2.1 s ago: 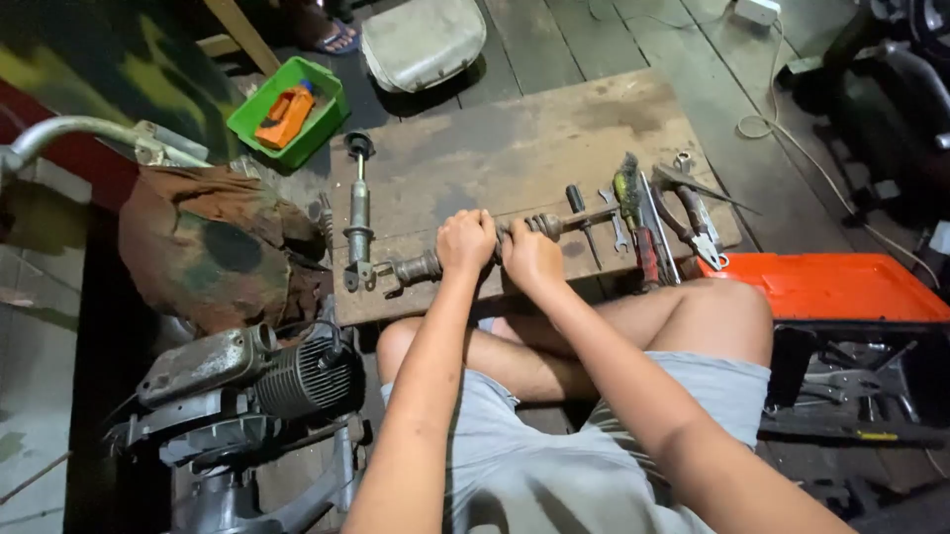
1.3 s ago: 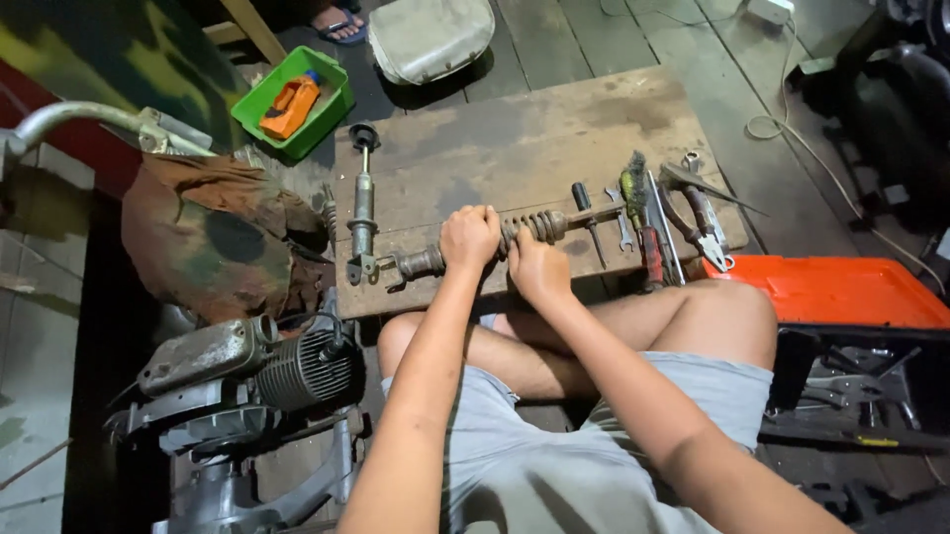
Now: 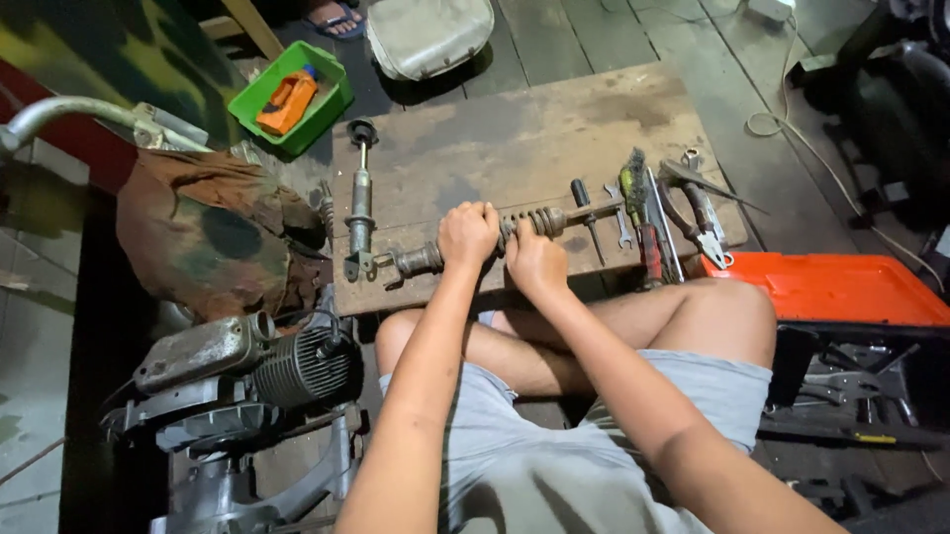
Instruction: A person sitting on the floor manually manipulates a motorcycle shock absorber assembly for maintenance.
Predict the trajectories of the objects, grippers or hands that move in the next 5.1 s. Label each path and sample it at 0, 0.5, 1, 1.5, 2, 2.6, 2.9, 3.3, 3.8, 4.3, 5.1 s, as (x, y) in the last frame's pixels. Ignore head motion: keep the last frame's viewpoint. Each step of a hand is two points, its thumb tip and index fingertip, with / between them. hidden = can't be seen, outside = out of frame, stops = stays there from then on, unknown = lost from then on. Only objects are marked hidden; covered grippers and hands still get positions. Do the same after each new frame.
right hand: (513, 239)/(522, 239) (509, 227)/(519, 227) (514, 245)/(521, 245) (513, 243)/(524, 243) (499, 183)/(513, 187) (501, 185)/(514, 186) (501, 187)/(513, 189) (513, 222)/(523, 224) (505, 213)/(514, 214) (510, 222)/(518, 219) (514, 224)/(524, 223)

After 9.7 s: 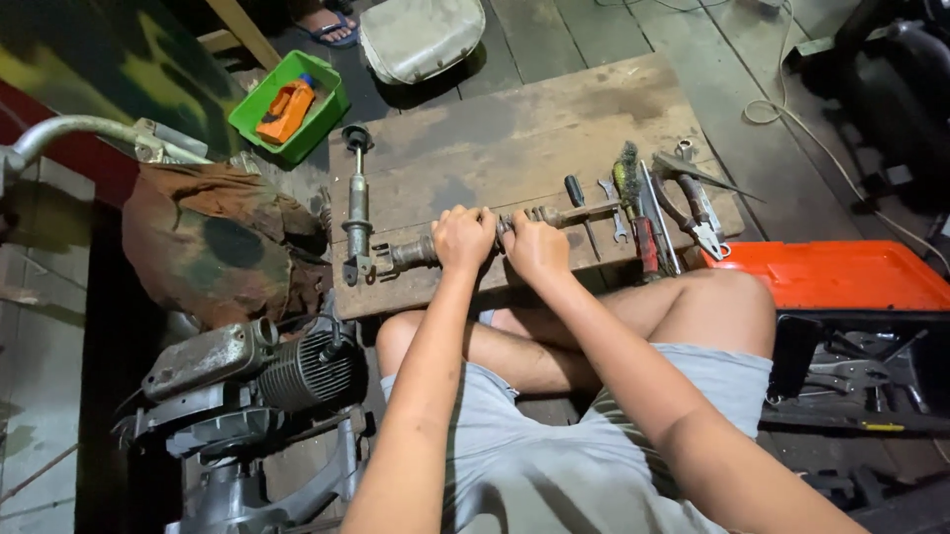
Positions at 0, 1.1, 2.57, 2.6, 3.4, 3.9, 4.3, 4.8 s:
right hand: (512, 232)/(521, 230) (504, 205)/(511, 202) (502, 188)/(509, 184) stops

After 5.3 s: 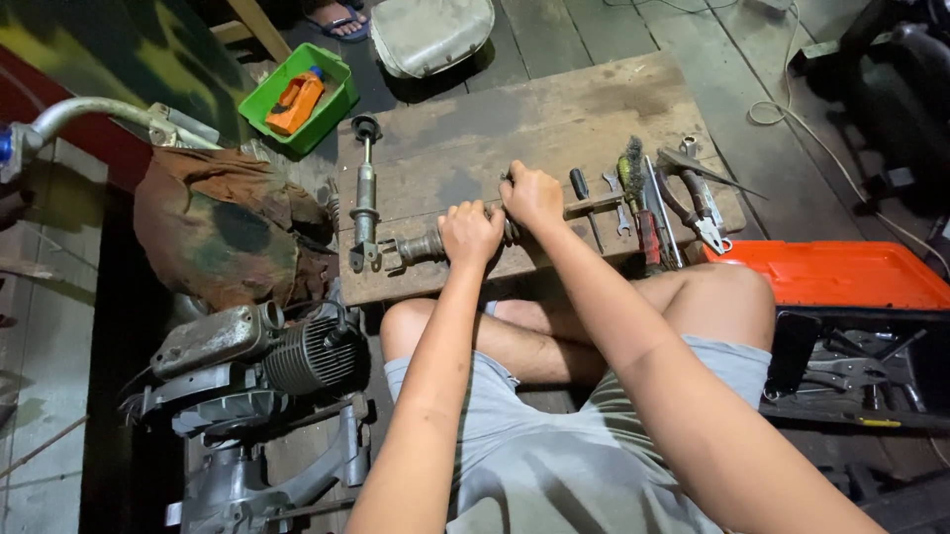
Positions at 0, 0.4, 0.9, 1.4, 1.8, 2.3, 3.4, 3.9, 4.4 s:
right hand: (508, 185)/(518, 180) (508, 185)/(517, 181) (508, 185)/(517, 181) (512, 209)/(524, 209) (516, 211)/(524, 210) (514, 208)/(519, 209) (516, 204)/(523, 204) (515, 212)/(526, 213) (517, 229)/(528, 227)

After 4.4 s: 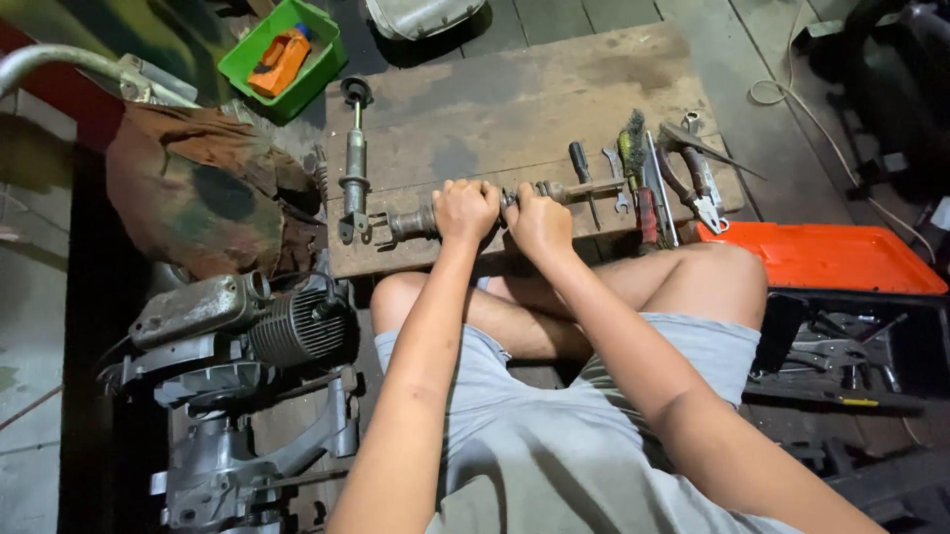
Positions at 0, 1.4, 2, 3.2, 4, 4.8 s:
right hand: (515, 206)/(526, 204) (511, 181)/(518, 180) (508, 189)/(516, 188) stops

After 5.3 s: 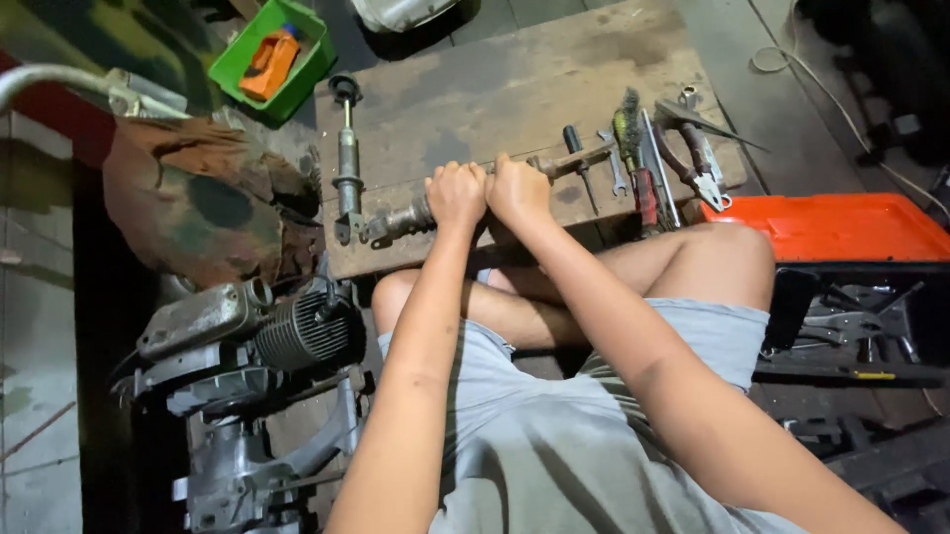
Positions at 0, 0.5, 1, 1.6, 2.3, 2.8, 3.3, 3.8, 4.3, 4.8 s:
small piece of sandpaper: hidden hidden hidden hidden hidden (529, 161) (526, 128) (526, 137) (520, 134) hidden
left hand: (472, 164)/(470, 180) (475, 166)/(470, 181) (472, 167)/(470, 182) (472, 170)/(469, 185) (471, 167)/(469, 184) (482, 168)/(474, 180) (495, 167)/(484, 178) (510, 203)/(487, 174) (492, 173)/(478, 186) (486, 168)/(479, 179)
right hand: (492, 175)/(503, 175) (497, 175)/(504, 171) (493, 176)/(503, 174) (496, 193)/(504, 190) (502, 205)/(510, 203) (525, 169)/(536, 174) (527, 133)/(534, 139) (526, 140)/(534, 144) (521, 138)/(527, 142) (511, 163)/(517, 166)

